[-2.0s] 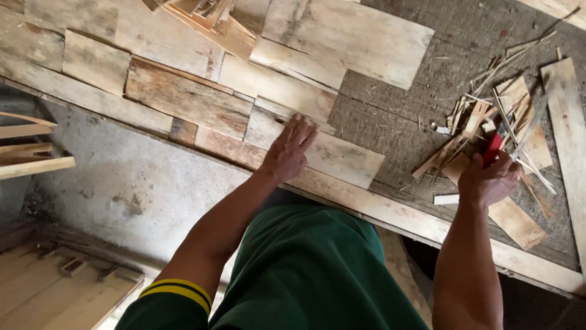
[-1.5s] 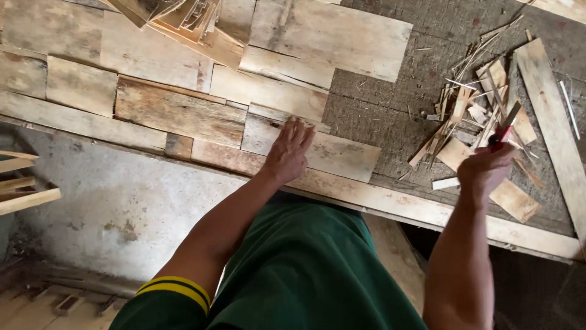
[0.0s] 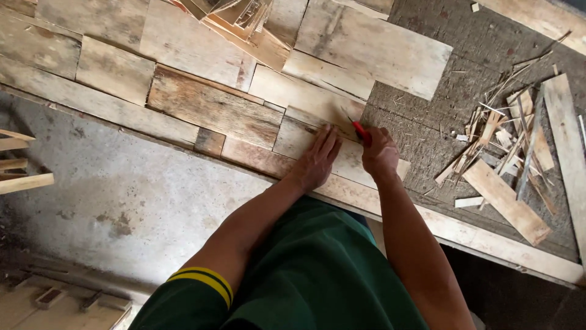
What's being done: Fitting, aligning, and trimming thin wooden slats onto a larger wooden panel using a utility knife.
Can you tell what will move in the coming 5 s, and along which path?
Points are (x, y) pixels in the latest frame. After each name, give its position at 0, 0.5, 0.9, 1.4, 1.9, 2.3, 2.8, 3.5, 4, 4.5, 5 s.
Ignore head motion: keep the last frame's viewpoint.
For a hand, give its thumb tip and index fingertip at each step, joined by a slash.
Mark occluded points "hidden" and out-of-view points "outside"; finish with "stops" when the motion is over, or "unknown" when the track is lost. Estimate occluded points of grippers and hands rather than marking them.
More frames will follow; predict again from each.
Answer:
red utility knife: (360, 130) (372, 131) (371, 129) (361, 166) (361, 162) (359, 161) (360, 161) (360, 160) (366, 162) (373, 131) (361, 129)
left hand: (331, 162)/(338, 139) (328, 160)/(336, 138) (330, 164)/(341, 138) (340, 159)/(356, 134) (337, 161)/(358, 131) (336, 162)/(361, 134) (336, 165)/(362, 134) (340, 155)/(363, 137) (339, 158)/(355, 133) (337, 159)/(343, 140) (337, 162)/(342, 139)
right hand: (364, 139)/(366, 133) (370, 140)/(376, 137) (369, 140)/(374, 135) (358, 185)/(370, 161) (354, 183)/(371, 157) (350, 185)/(371, 158) (350, 184)/(372, 157) (353, 186)/(371, 156) (364, 187)/(371, 159) (373, 141)/(376, 139) (360, 138)/(365, 133)

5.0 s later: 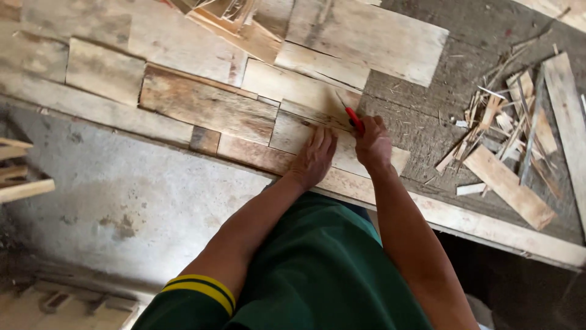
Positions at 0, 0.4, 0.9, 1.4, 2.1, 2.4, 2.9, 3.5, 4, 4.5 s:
red utility knife: (353, 118) (350, 118) (345, 114) (390, 120) (440, 133) (442, 111) (436, 98) (437, 95) (444, 96) (445, 94)
narrow wooden strip: (317, 116) (317, 116) (313, 115) (367, 105) (434, 109) (432, 107) (431, 105) (432, 101) stops
left hand: (330, 153)/(334, 130) (330, 154)/(331, 130) (328, 154)/(330, 131) (326, 153)/(328, 134) (355, 137)/(353, 135) (394, 138)/(406, 122) (402, 145)/(424, 116) (403, 144)/(426, 115) (410, 136)/(431, 108) (404, 138)/(428, 110)
right hand: (353, 128)/(358, 123) (352, 126)/(356, 123) (351, 122)/(352, 114) (381, 126)/(386, 130) (425, 137)/(429, 141) (443, 119)/(455, 101) (431, 111)/(447, 93) (429, 109)/(448, 89) (445, 102)/(444, 92) (432, 106)/(458, 86)

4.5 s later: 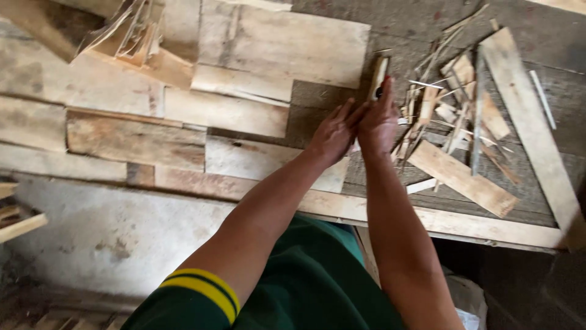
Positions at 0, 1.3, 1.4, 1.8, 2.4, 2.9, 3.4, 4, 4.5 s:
red utility knife: (383, 88) (382, 90) (382, 89) (381, 98) (381, 108) (379, 117) (379, 122) (380, 134) (377, 144)
left hand: (352, 139)/(369, 108) (356, 149)/(367, 108) (356, 149)/(367, 109) (354, 146)/(369, 110) (353, 138)/(368, 114) (358, 139)/(370, 111) (360, 140)/(372, 111) (351, 136)/(373, 109) (344, 127)/(373, 109)
right hand: (373, 103)/(393, 78) (376, 106)/(387, 82) (374, 107)/(388, 83) (380, 115)/(389, 89) (380, 132)/(387, 100) (378, 137)/(387, 106) (375, 142)/(388, 113) (380, 153)/(385, 124) (378, 159)/(380, 135)

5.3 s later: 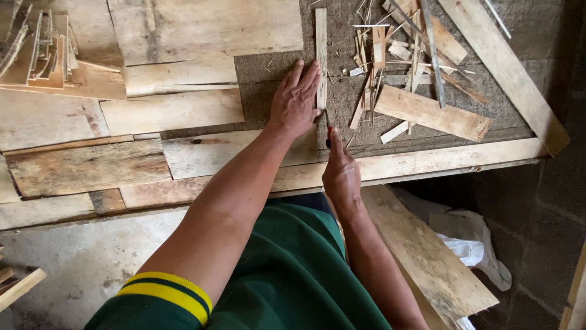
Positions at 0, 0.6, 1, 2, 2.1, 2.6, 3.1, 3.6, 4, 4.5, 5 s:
red utility knife: (330, 136) (393, 104) (410, 84) (402, 98) stops
narrow wooden strip: (321, 59) (319, 52) (328, 42) (282, 89) (268, 89) (230, 105) (208, 118) (206, 114) (204, 113) (204, 113) (208, 112)
left hand: (318, 115)/(318, 70) (325, 89)/(314, 73) (317, 75)/(314, 75) (259, 120)/(256, 124) (252, 120)/(250, 125) (266, 119)/(269, 121) (203, 150)/(183, 133) (203, 146)/(184, 130) (204, 146)/(183, 134) (203, 143)/(185, 133) (206, 147)/(184, 131)
right hand: (335, 155)/(336, 127) (388, 129)/(399, 107) (392, 109)/(424, 85) (477, 88)/(478, 85) (470, 83)/(488, 73) (269, 133)/(266, 120) (254, 113)/(251, 109) (241, 108)/(243, 106) (239, 109)/(237, 106) (242, 111)/(239, 109) (257, 108)/(253, 100)

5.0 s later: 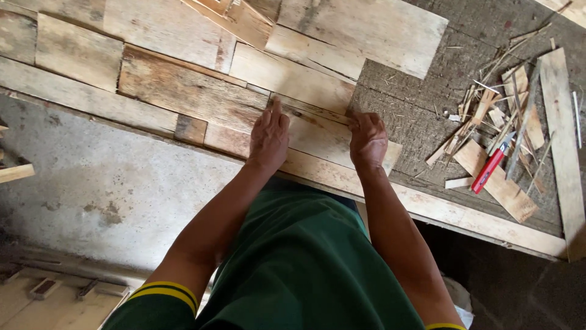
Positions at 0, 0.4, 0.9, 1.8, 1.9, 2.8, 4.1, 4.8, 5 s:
narrow wooden strip: (311, 109) (311, 109) (312, 110) (312, 110) (311, 110) (329, 116) stops
left hand: (288, 136)/(280, 114) (289, 136)/(280, 113) (287, 136)/(283, 108) (288, 137)/(283, 109) (288, 138)/(283, 109) (257, 125)/(255, 115) (214, 115)/(168, 99) (183, 93)/(140, 70) (185, 92)/(140, 68)
right hand: (352, 125)/(353, 117) (352, 121)/(351, 123) (350, 133)/(351, 122) (344, 139)/(349, 123) (346, 140)/(352, 122) (327, 148)/(340, 123) (318, 147)/(342, 120) (303, 150)/(318, 119) (285, 156)/(293, 122)

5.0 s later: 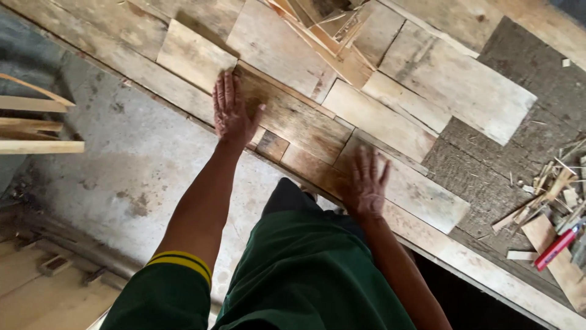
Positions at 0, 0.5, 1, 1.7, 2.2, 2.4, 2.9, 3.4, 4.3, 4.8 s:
red utility knife: (557, 248) (557, 248) (557, 248) (557, 248) (578, 281) outside outside stops
short wide tan wooden slat: (559, 260) (559, 260) (559, 260) (559, 260) (559, 260) (559, 260) (559, 260) outside outside outside
small whitish wood piece: (522, 255) (522, 255) (522, 255) (522, 255) (522, 255) (522, 255) (522, 255) (522, 255) (560, 259) outside
left hand: (264, 104)/(233, 74) (264, 100)/(233, 71) (256, 100)/(226, 71) (361, 196)/(346, 156) (409, 255)/(410, 237) (413, 258)/(413, 241) (416, 255)/(420, 240) (416, 251)/(418, 233) (420, 250)/(423, 231) (492, 251)/(486, 249)
right hand: (338, 182)/(354, 152) (325, 184)/(332, 154) (338, 194)/(352, 166) (481, 252)/(514, 253) (531, 271)/(559, 268) (561, 272)/(567, 269) (514, 280)/(513, 268) (516, 287)/(516, 272) outside outside

